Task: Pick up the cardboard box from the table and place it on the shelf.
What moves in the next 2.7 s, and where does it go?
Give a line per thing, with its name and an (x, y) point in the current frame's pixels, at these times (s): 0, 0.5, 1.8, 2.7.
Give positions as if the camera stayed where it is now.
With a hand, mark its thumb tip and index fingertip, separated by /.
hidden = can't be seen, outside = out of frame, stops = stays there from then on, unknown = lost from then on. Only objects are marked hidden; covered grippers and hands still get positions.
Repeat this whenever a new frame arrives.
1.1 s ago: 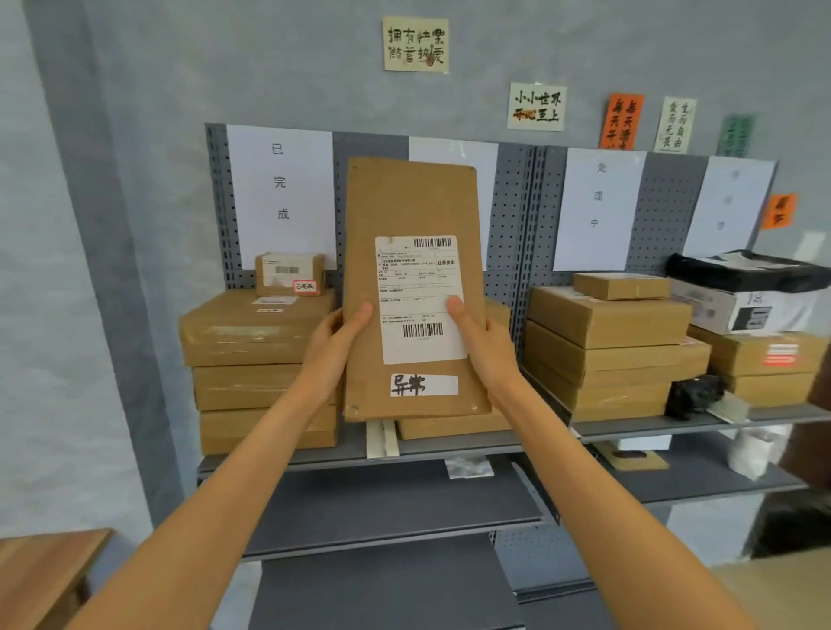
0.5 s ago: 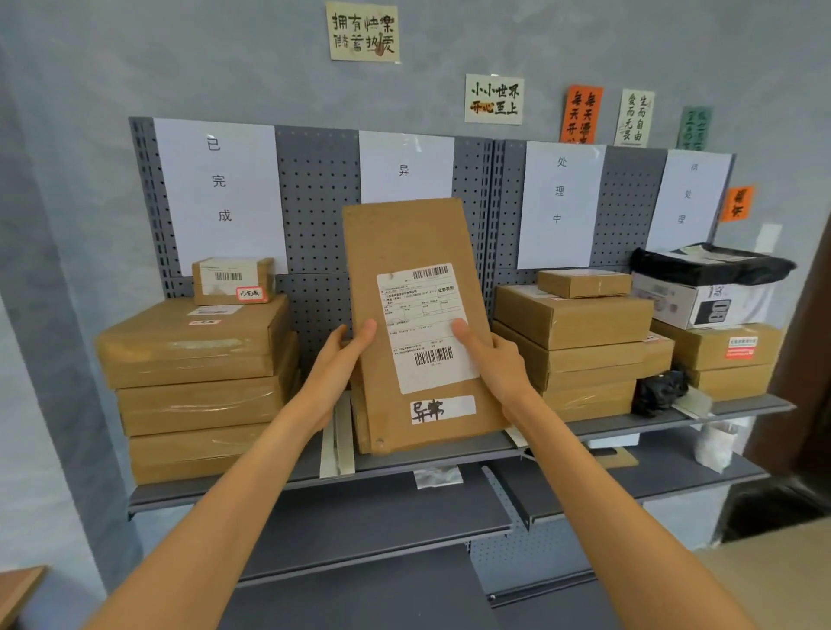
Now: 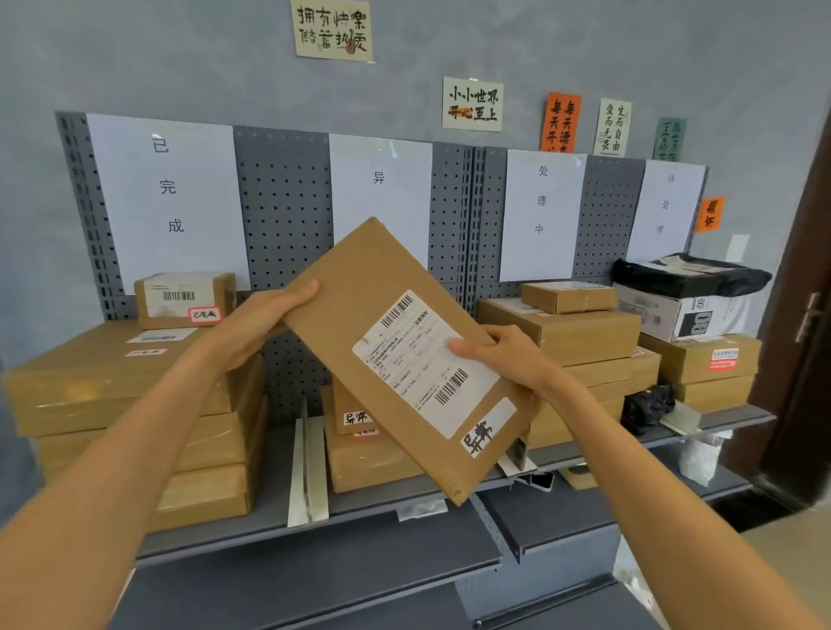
flat brown cardboard box with white shipping label: (409, 356) (409, 330) (387, 287) (383, 306)
left hand: (322, 282)/(326, 300) (310, 277)/(318, 292) (313, 290)/(303, 292) (311, 293)/(294, 313)
right hand: (448, 344)/(453, 343) (455, 309)/(470, 293) (472, 275)/(481, 286) (461, 290)/(471, 300)

